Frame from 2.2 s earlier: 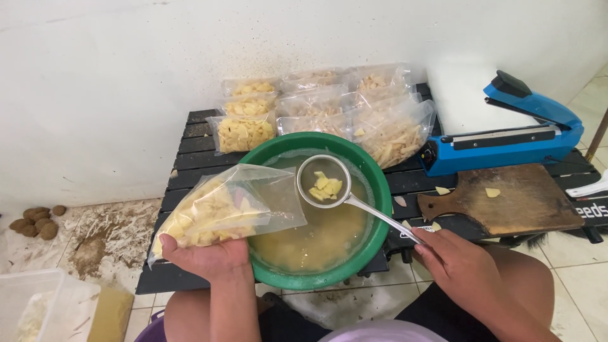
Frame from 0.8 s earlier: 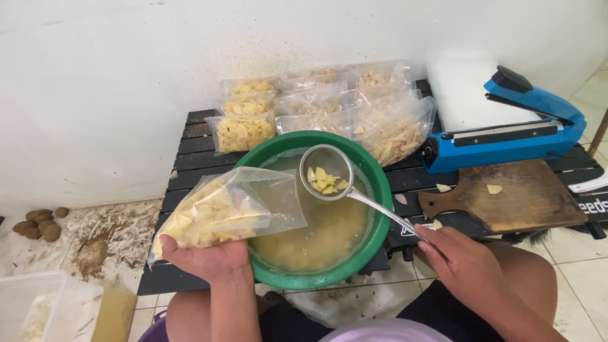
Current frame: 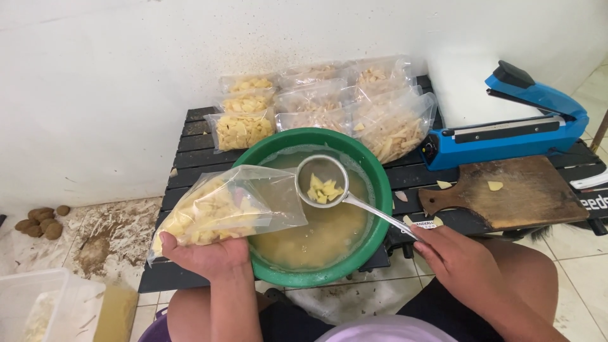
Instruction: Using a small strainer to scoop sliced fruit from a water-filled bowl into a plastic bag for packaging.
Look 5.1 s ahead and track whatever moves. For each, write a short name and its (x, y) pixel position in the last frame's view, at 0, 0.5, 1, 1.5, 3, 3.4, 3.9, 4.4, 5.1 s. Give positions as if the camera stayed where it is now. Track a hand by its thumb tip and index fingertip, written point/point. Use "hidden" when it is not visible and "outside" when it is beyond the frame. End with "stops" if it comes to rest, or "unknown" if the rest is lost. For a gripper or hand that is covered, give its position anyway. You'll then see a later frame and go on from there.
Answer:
metal mesh strainer: (333, 188) (341, 175) (320, 190) (260, 198) (353, 166) (338, 177) (333, 202) (335, 197) (333, 212)
scoop of yellow fruit slices: (323, 190) (330, 176) (309, 191) hidden hidden hidden hidden hidden hidden
right hand: (419, 249)/(411, 227) (433, 243)/(430, 219) (438, 249)/(435, 229) (378, 231)/(355, 222) (457, 228)/(442, 204) (426, 212)/(414, 207) (416, 220)/(418, 216) (415, 220)/(416, 215) (421, 233)/(424, 227)

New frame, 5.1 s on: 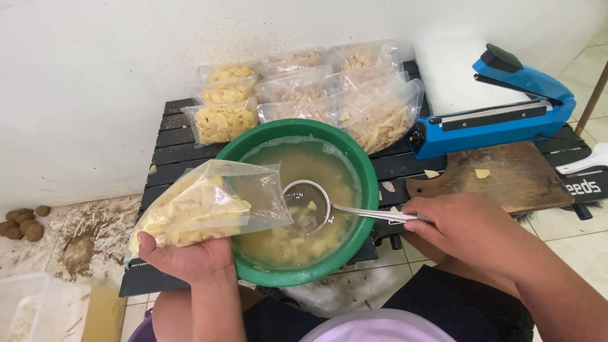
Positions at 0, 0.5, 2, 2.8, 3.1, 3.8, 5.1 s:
metal mesh strainer: (317, 206) (297, 229) (311, 202) (320, 190) (328, 181) (326, 177) (325, 173)
scoop of yellow fruit slices: hidden hidden (296, 206) (303, 188) (312, 178) (308, 174) (308, 167)
right hand: (407, 225)/(410, 219) (390, 237)/(386, 236) (402, 222)/(402, 217) (412, 237)/(405, 214) stops

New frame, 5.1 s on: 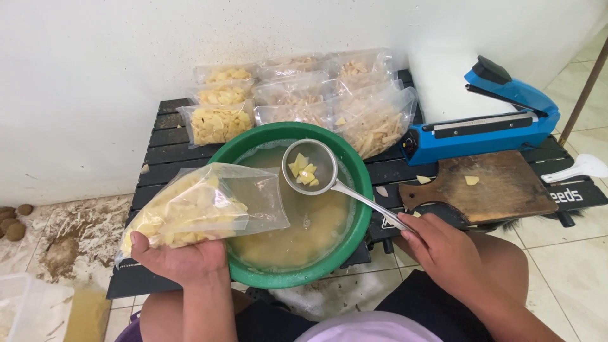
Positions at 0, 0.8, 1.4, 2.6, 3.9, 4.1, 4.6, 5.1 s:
metal mesh strainer: (321, 176) (320, 171) (322, 167) (323, 171) (327, 168) stops
scoop of yellow fruit slices: (304, 170) (302, 166) (304, 161) (310, 167) (312, 165) stops

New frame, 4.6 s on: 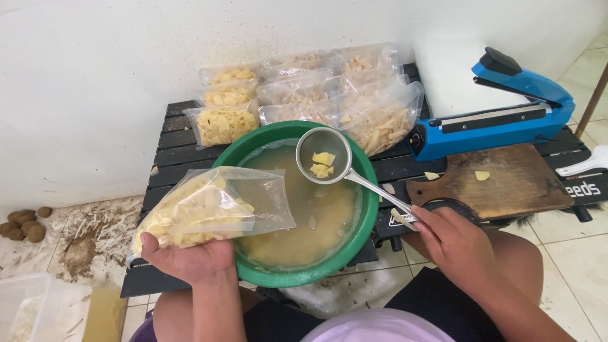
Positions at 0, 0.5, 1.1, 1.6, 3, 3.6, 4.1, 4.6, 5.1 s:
metal mesh strainer: (334, 164) (333, 163) (332, 171) (331, 170) (330, 169) (270, 197) (234, 203) (242, 204) (269, 197)
clear plastic bag of yellow slices: (213, 208) (212, 208) (214, 208) (213, 208) (195, 218) (199, 215) (209, 212) stops
scoop of yellow fruit slices: (322, 165) (321, 164) (321, 172) (319, 171) (317, 169) (256, 200) (250, 214) (259, 216) (255, 216)
left hand: (146, 236)/(163, 191) (147, 236)/(163, 191) (146, 236)/(167, 191) (146, 235)/(165, 192) (132, 250)/(152, 198) (135, 253)/(146, 202) (151, 233)/(176, 187) (147, 233)/(170, 184) (145, 237)/(168, 182)
right hand: (419, 228)/(414, 209) (419, 228)/(415, 208) (417, 228)/(410, 211) (414, 229)/(409, 210) (419, 233)/(416, 213) (384, 241)/(380, 226) (355, 231)/(338, 221) (372, 226)/(345, 220) (397, 233)/(378, 215)

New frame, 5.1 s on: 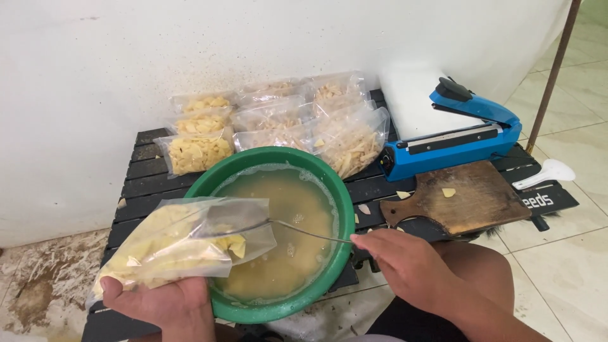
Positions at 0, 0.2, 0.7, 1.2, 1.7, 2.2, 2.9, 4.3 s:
metal mesh strainer: (246, 224) (288, 202) (311, 179) (275, 180) (258, 239) (284, 253) (293, 225) (296, 223)
scoop of yellow fruit slices: hidden hidden hidden hidden hidden (268, 262) (277, 228) (286, 221)
right hand: (374, 253)/(355, 237) (398, 255)/(382, 234) (400, 228)/(388, 208) (357, 225)/(332, 198) (332, 231)/(317, 233) (372, 242)/(362, 239) (373, 233)/(366, 229) (386, 264)/(362, 238)

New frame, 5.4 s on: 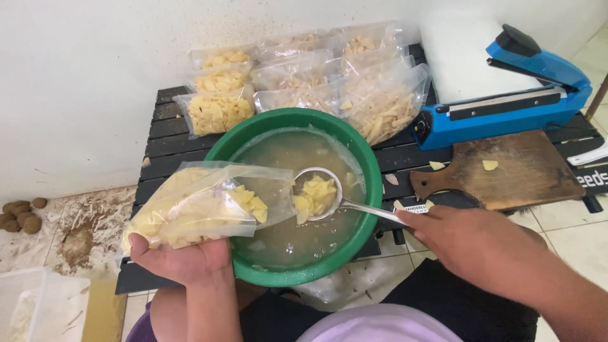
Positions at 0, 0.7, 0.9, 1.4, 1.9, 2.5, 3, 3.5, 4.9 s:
metal mesh strainer: (327, 199) (320, 193) (319, 192) (317, 189) (318, 189) (317, 188) (317, 187) (316, 187) (320, 197)
scoop of yellow fruit slices: (314, 197) (308, 188) (307, 186) (306, 182) (306, 182) (305, 181) (305, 180) (304, 180) (304, 189)
right hand: (419, 239)/(398, 214) (413, 243)/(392, 217) (412, 244)/(392, 218) (411, 247)/(392, 216) (408, 246)/(390, 216) (407, 247)/(389, 218) (406, 245)/(390, 217) (405, 244)/(388, 216) (418, 253)/(392, 222)

